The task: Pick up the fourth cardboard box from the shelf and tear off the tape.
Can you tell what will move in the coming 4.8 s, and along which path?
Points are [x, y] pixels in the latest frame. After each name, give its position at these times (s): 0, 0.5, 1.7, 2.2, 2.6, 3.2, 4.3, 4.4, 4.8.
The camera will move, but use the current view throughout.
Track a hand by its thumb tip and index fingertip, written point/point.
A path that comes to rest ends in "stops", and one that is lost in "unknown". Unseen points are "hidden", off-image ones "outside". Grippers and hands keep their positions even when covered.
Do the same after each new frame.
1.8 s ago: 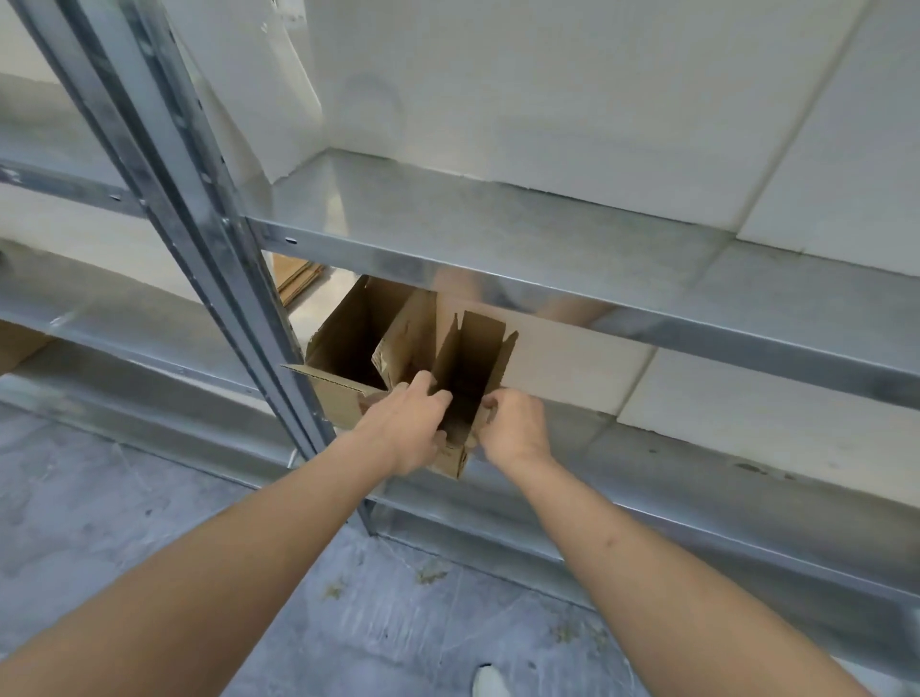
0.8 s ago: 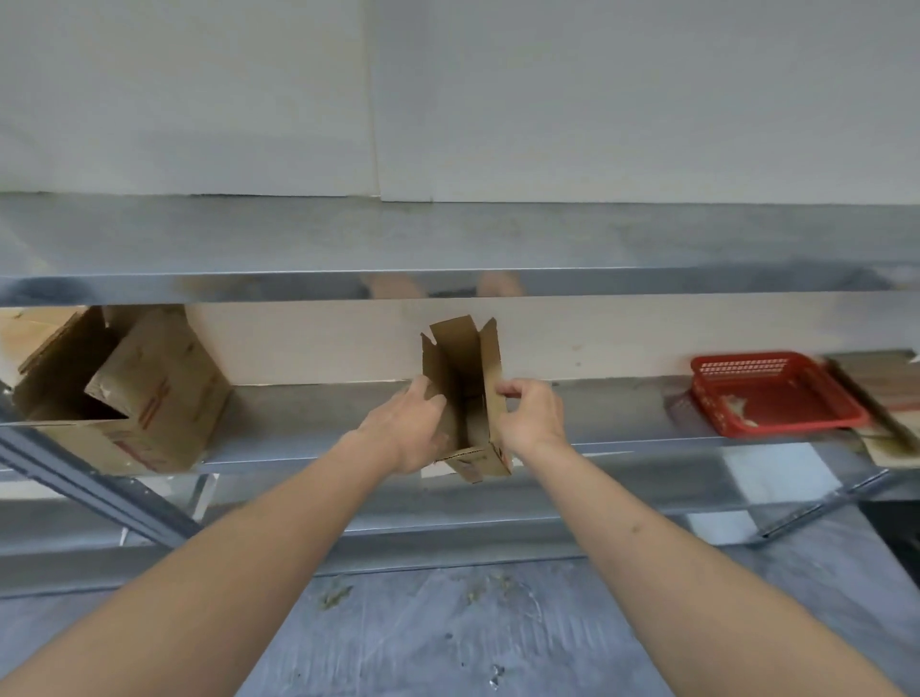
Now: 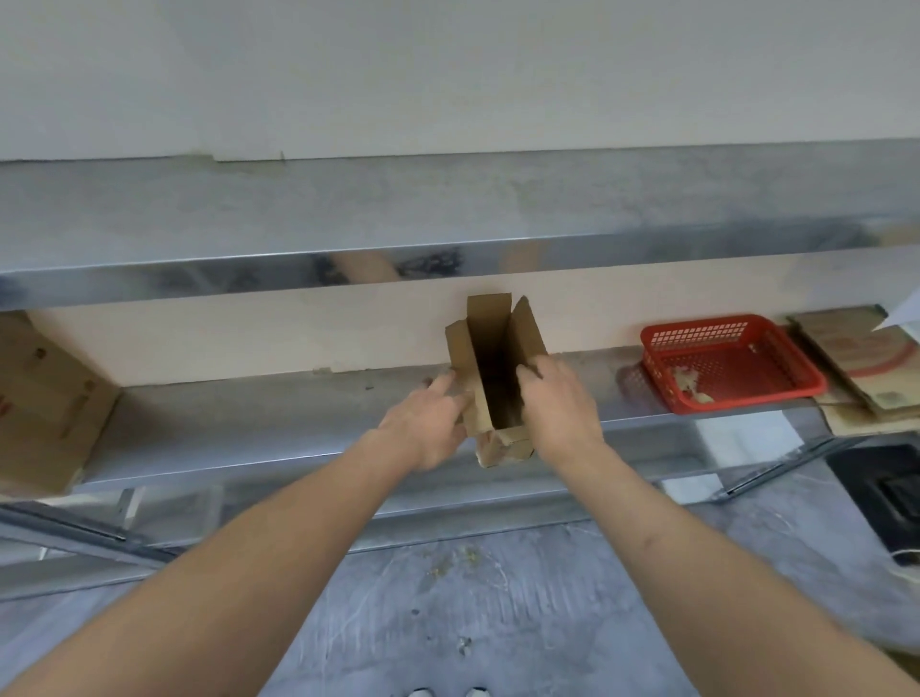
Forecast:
small brown cardboard box with red print: [499, 378] [489, 365] [496, 393] [506, 393] [504, 390] [503, 386] [485, 387] stops
left hand: [466, 423]/[472, 393] [423, 430]/[460, 377] [498, 368]/[495, 331] [527, 362]/[526, 333] [514, 365]/[513, 334] [522, 355]/[505, 333] [522, 362]/[524, 341] stops
right hand: [524, 407]/[522, 367] [461, 423]/[469, 368] [540, 414]/[525, 403] [546, 377]/[534, 371] [545, 387]/[541, 380] [580, 354]/[573, 356] [561, 352]/[570, 343] [561, 350]/[573, 335] [545, 355]/[548, 358]

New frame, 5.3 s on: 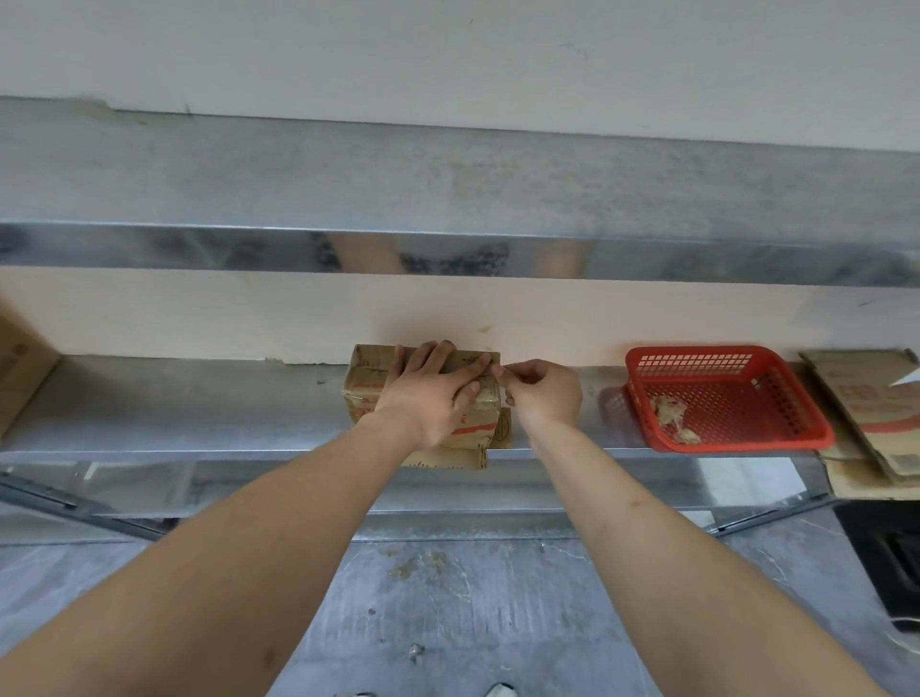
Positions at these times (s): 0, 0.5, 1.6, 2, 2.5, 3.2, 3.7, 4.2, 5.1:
small brown cardboard box with red print: [425, 402] [431, 411] [426, 404] [423, 405] [426, 410] [426, 418] [479, 418] [562, 411] [584, 406]
left hand: [474, 378]/[485, 352] [481, 382]/[485, 354] [473, 366]/[472, 339] [474, 372]/[473, 341] [481, 380]/[476, 345] [473, 402]/[477, 354] [519, 415]/[531, 358] [605, 407]/[616, 355] [616, 398]/[621, 348]
right hand: [496, 364]/[503, 375] [524, 376]/[522, 376] [514, 374]/[501, 373] [489, 385]/[502, 386] [512, 389]/[493, 378] [524, 400]/[504, 394] [591, 386]/[574, 376] [669, 384]/[666, 377] [697, 388]/[690, 381]

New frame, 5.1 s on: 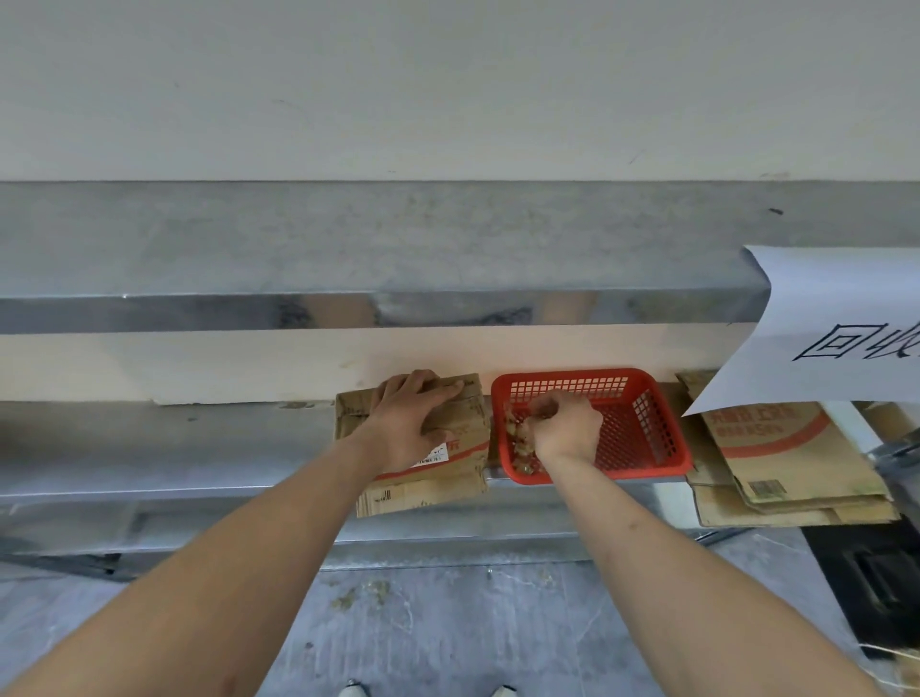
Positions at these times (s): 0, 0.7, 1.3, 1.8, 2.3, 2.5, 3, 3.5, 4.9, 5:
small brown cardboard box with red print: [414, 440] [388, 452] [338, 461] [342, 449] [338, 441] [335, 431] [337, 436] [342, 433] [334, 437] [336, 437]
left hand: [447, 431]/[457, 379] [409, 441]/[429, 383] [331, 402]/[309, 390] [341, 403]/[344, 367] [332, 398]/[334, 365] [327, 388]/[319, 358] [372, 420]/[396, 395] stops
right hand: [539, 417]/[531, 410] [452, 403]/[450, 413] [361, 454]/[363, 423] [393, 419]/[380, 417] [407, 408]/[395, 401] [407, 380]/[395, 374] [406, 390]/[419, 386] [420, 393]/[422, 394] [419, 401]/[417, 386] [425, 402]/[416, 387]

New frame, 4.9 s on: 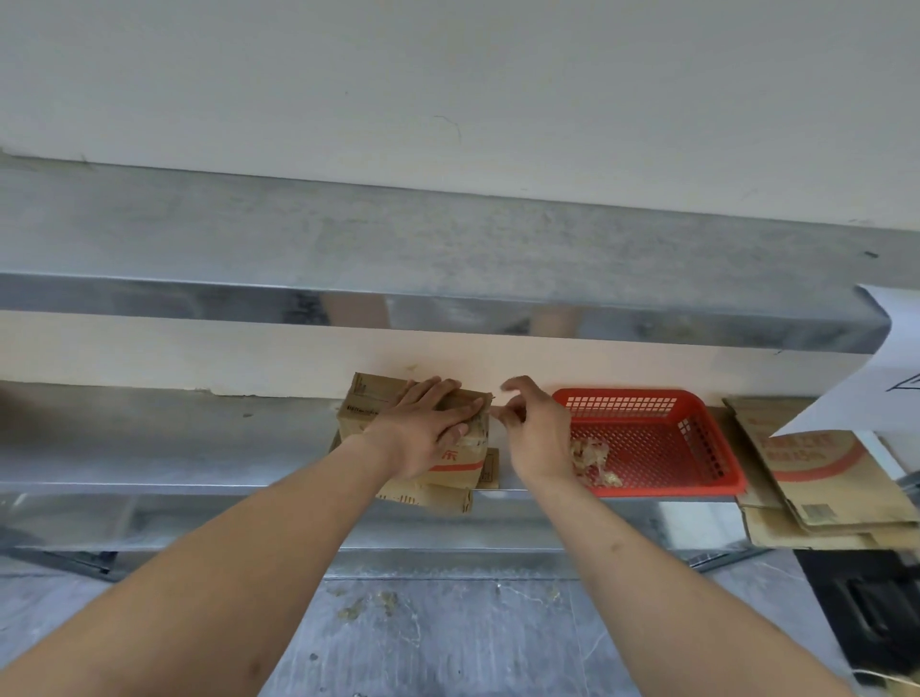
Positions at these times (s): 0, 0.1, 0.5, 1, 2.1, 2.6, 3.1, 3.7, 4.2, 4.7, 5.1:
left hand: [462, 421]/[478, 398] [462, 420]/[478, 398] [459, 417]/[476, 396] [462, 416]/[478, 396] [466, 406]/[479, 387] [468, 399]/[480, 383] [471, 391]/[480, 377] [462, 411]/[480, 379] [475, 410]/[477, 375] [451, 420]/[461, 374] [459, 416]/[462, 374]
right hand: [500, 410]/[499, 395] [504, 411]/[494, 395] [505, 422]/[493, 423] [508, 419]/[500, 390] [513, 418]/[511, 409] [492, 415]/[497, 420] [499, 405]/[517, 405] [493, 412]/[498, 416] [502, 421]/[493, 425] [494, 404]/[485, 406] [481, 411]/[471, 409]

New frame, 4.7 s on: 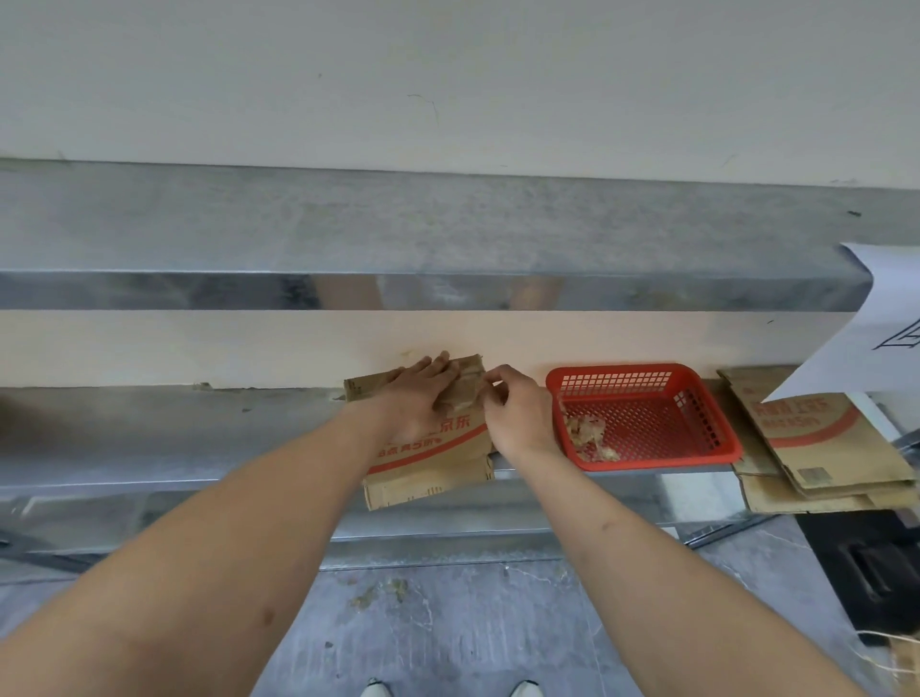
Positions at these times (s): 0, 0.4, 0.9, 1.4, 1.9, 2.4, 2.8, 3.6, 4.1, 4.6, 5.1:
small brown cardboard box with red print: [421, 428] [420, 428] [419, 428] [422, 437] [468, 427] [476, 417] [474, 410] [474, 412] [476, 422] [474, 423] [451, 433]
left hand: [446, 402]/[454, 357] [453, 398]/[455, 357] [452, 400]/[456, 359] [442, 426]/[461, 369] [497, 428]/[510, 370] [502, 415]/[513, 361] [502, 402]/[511, 352] [501, 407]/[511, 355] [503, 422]/[512, 371] [485, 423]/[504, 369] [431, 434]/[438, 383]
right hand: [487, 384]/[479, 387] [475, 392]/[465, 390] [478, 393]/[472, 393] [498, 403]/[492, 409] [568, 397]/[571, 396] [589, 421]/[588, 429] [588, 421]/[576, 433] [570, 399]/[563, 394] [557, 390]/[542, 385] [533, 400]/[529, 388] [502, 396]/[499, 377]

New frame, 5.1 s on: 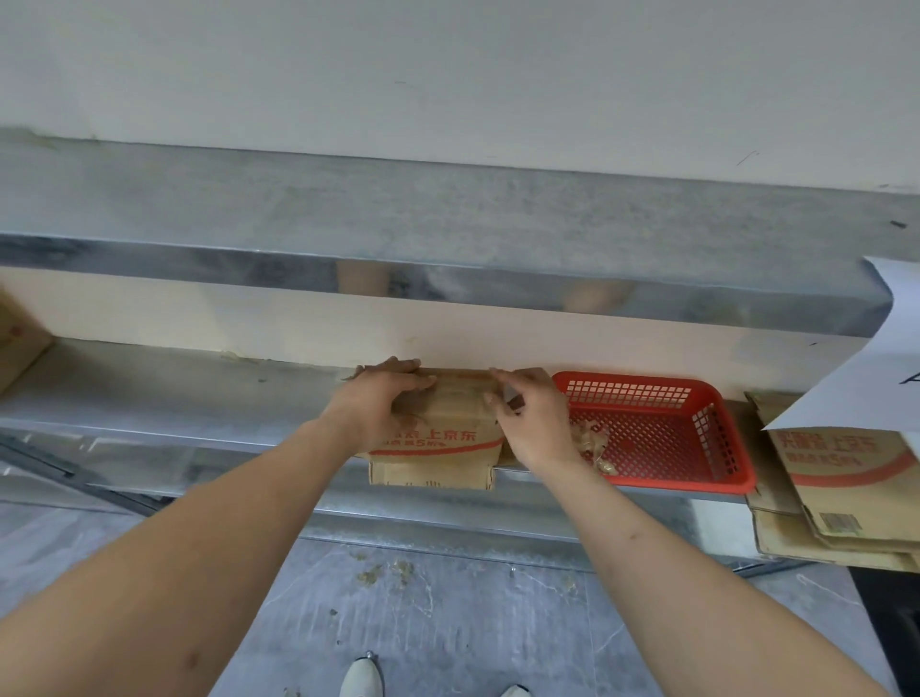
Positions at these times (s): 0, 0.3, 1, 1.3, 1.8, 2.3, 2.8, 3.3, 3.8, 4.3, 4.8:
left hand: [416, 423]/[430, 373] [410, 420]/[429, 374] [458, 394]/[470, 377] [469, 387]/[482, 383] [473, 384]/[481, 381] [480, 383]/[481, 384] [480, 377]/[477, 388] [479, 382]/[478, 389] [479, 397]/[474, 385] [490, 398]/[487, 383] [480, 399]/[476, 383]
right hand: [487, 393]/[488, 373] [490, 396]/[494, 396] [495, 390]/[491, 391] [517, 404]/[505, 388] [510, 412]/[502, 401] [506, 402]/[503, 406] [515, 397]/[512, 400] [502, 398]/[506, 402] [508, 413]/[509, 404] [504, 412]/[497, 404] [500, 410]/[498, 407]

